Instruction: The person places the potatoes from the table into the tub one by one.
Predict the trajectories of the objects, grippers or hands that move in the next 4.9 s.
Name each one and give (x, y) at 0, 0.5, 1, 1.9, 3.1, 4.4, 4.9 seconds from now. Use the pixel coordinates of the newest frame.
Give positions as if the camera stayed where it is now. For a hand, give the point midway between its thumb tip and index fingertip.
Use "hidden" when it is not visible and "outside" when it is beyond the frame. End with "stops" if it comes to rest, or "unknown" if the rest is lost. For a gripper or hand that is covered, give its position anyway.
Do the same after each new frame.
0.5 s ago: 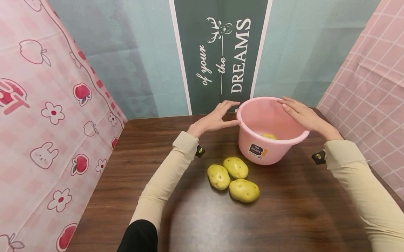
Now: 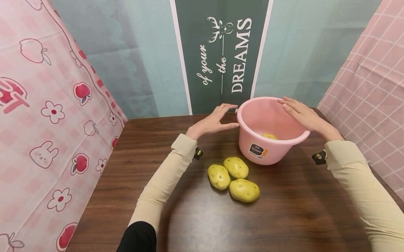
left hand: (242, 116) (241, 117) (239, 119) (239, 123) (239, 128) (239, 131) (239, 133)

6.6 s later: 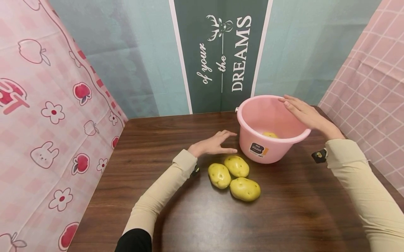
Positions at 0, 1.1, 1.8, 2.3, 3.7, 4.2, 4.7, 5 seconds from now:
left hand: (241, 143) (242, 150) (243, 153) (244, 156) (246, 164) stops

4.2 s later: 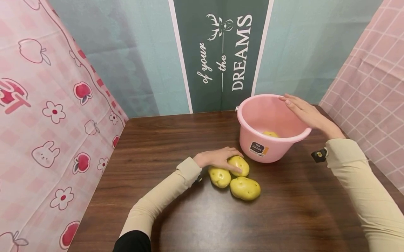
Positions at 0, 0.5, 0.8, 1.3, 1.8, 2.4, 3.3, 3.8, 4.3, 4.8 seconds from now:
yellow potato: (237, 166) (237, 166) (237, 166) (237, 166) (235, 162) (231, 157) (227, 151) (226, 148) (226, 146) (226, 144)
left hand: (247, 166) (247, 166) (247, 166) (247, 166) (244, 162) (240, 157) (236, 151) (234, 147) (234, 146) (234, 143)

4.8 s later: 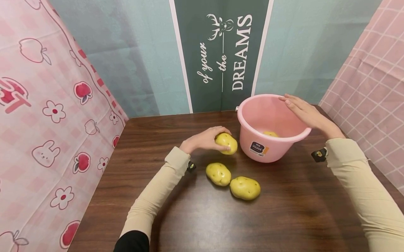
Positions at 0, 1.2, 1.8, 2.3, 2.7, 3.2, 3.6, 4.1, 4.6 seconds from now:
yellow potato: (226, 143) (225, 138) (225, 134) (226, 132) (227, 130) (227, 129) (229, 126) (230, 124) (231, 121)
left hand: (235, 143) (234, 137) (234, 133) (235, 131) (235, 130) (236, 128) (238, 126) (239, 123) (240, 120)

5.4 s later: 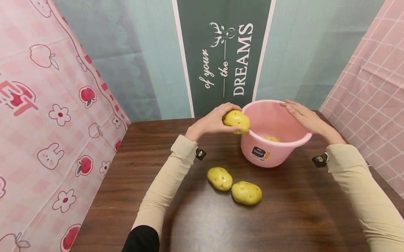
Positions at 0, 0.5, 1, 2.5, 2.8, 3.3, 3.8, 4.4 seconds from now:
yellow potato: (236, 122) (239, 119) (242, 119) (249, 114) (250, 115) (252, 117) (253, 132) (253, 132)
left hand: (246, 120) (249, 118) (252, 117) (258, 113) (259, 113) (261, 114) (245, 118) (240, 123)

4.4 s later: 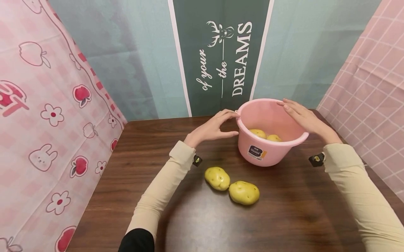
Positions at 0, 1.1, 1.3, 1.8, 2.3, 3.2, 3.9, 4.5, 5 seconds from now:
left hand: (243, 125) (235, 134) (234, 136) (231, 140) (230, 143) (228, 150) (228, 152) (227, 156) (227, 160)

